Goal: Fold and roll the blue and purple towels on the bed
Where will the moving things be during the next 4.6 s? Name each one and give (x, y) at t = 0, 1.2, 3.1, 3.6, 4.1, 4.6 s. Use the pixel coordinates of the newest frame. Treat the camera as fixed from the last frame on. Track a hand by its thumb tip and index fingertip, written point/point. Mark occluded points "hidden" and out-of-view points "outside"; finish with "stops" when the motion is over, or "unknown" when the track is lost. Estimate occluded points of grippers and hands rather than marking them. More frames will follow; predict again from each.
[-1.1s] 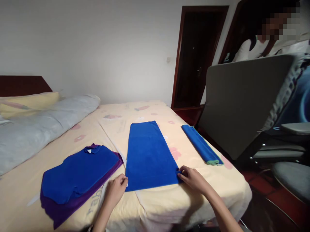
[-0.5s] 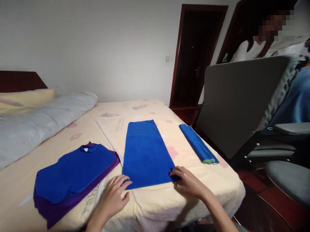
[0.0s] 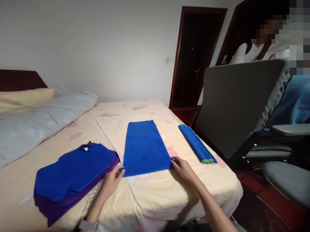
blue towel: (144, 148) (146, 155) (145, 149) (146, 153) (147, 156) (147, 156)
right hand: (173, 161)/(170, 160) (176, 170)/(175, 170) (171, 162)/(171, 160) (176, 163)/(177, 160) (177, 171)/(177, 173) (179, 176)/(172, 171)

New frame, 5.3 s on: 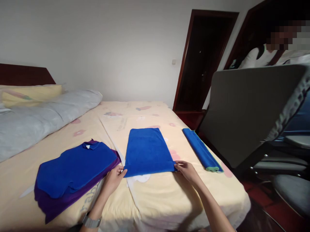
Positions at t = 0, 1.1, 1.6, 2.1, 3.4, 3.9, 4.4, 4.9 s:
blue towel: (147, 152) (149, 157) (149, 160) (150, 159) (148, 155) (148, 154) (148, 154) (151, 167)
left hand: (127, 169)/(125, 169) (125, 173)/(122, 175) (126, 176)/(122, 180) unknown
right hand: (174, 164)/(174, 163) (181, 167)/(180, 166) (180, 172)/(180, 175) (181, 170)/(183, 174) (179, 167)/(176, 163) (175, 162)/(175, 162) (177, 163)/(176, 160) (183, 176)/(181, 174)

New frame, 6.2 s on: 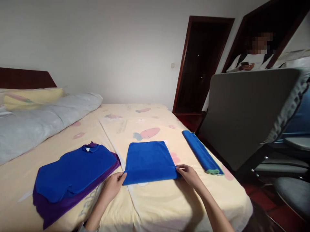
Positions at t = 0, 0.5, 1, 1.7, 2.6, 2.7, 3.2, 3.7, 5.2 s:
blue towel: (150, 163) (151, 163) (152, 170) (153, 173) (151, 163) (151, 164) (151, 164) (153, 178) (152, 179)
right hand: (176, 168)/(176, 168) (177, 167)/(176, 164) (183, 177)/(181, 173) (184, 182)/(182, 181) (178, 167)/(177, 166) (177, 167)/(177, 166) (177, 165)/(178, 163) (182, 181)/(183, 178) (182, 176)/(180, 171)

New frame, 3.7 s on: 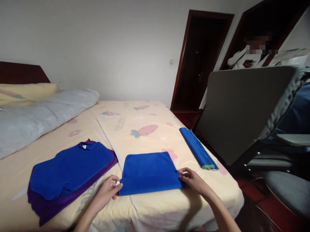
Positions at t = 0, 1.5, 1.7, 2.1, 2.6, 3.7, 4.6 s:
blue towel: (150, 174) (149, 175) (150, 175) (148, 166) (148, 166) (180, 170) (196, 145)
left hand: (124, 183)/(119, 183) (124, 179)/(121, 171) (123, 188)/(126, 178) (122, 167)/(126, 165) (128, 168)/(129, 166) (148, 191)/(156, 187) (91, 172)/(92, 168)
right hand: (179, 176)/(179, 174) (178, 171)/(177, 167) (182, 180)/(175, 169) (174, 161)/(170, 156) (172, 163)/(167, 154) (212, 149)/(214, 140) (207, 154)/(210, 154)

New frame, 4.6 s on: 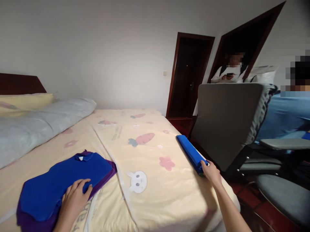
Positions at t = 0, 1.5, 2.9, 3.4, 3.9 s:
blue towel: (64, 182) (124, 191) hidden hidden (153, 180)
left hand: (88, 185)/(89, 181) (155, 224)/(157, 209) unknown
right hand: (202, 161)/(205, 161) (165, 171)/(162, 177) unknown

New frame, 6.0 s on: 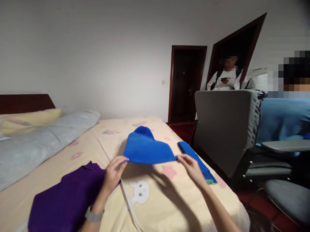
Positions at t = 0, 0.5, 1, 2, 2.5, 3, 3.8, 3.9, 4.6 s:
blue towel: (146, 147) (147, 176) (147, 175) (149, 177) (149, 179) (149, 179) (148, 180) (149, 180) (147, 174)
left hand: (126, 163)/(129, 161) (128, 209)/(132, 209) (128, 204)/(125, 211) (128, 214)/(125, 218) (126, 216)/(123, 221) (127, 219)/(123, 226) (117, 227)/(125, 226) (117, 228)/(123, 226) (124, 205)/(128, 204)
right hand: (178, 157)/(177, 159) (178, 197)/(178, 203) (174, 191)/(174, 195) (180, 198)/(180, 201) (179, 198)/(180, 201) (181, 203)/(182, 206) (186, 215)/(179, 213) (187, 218)/(179, 211) (177, 192)/(175, 193)

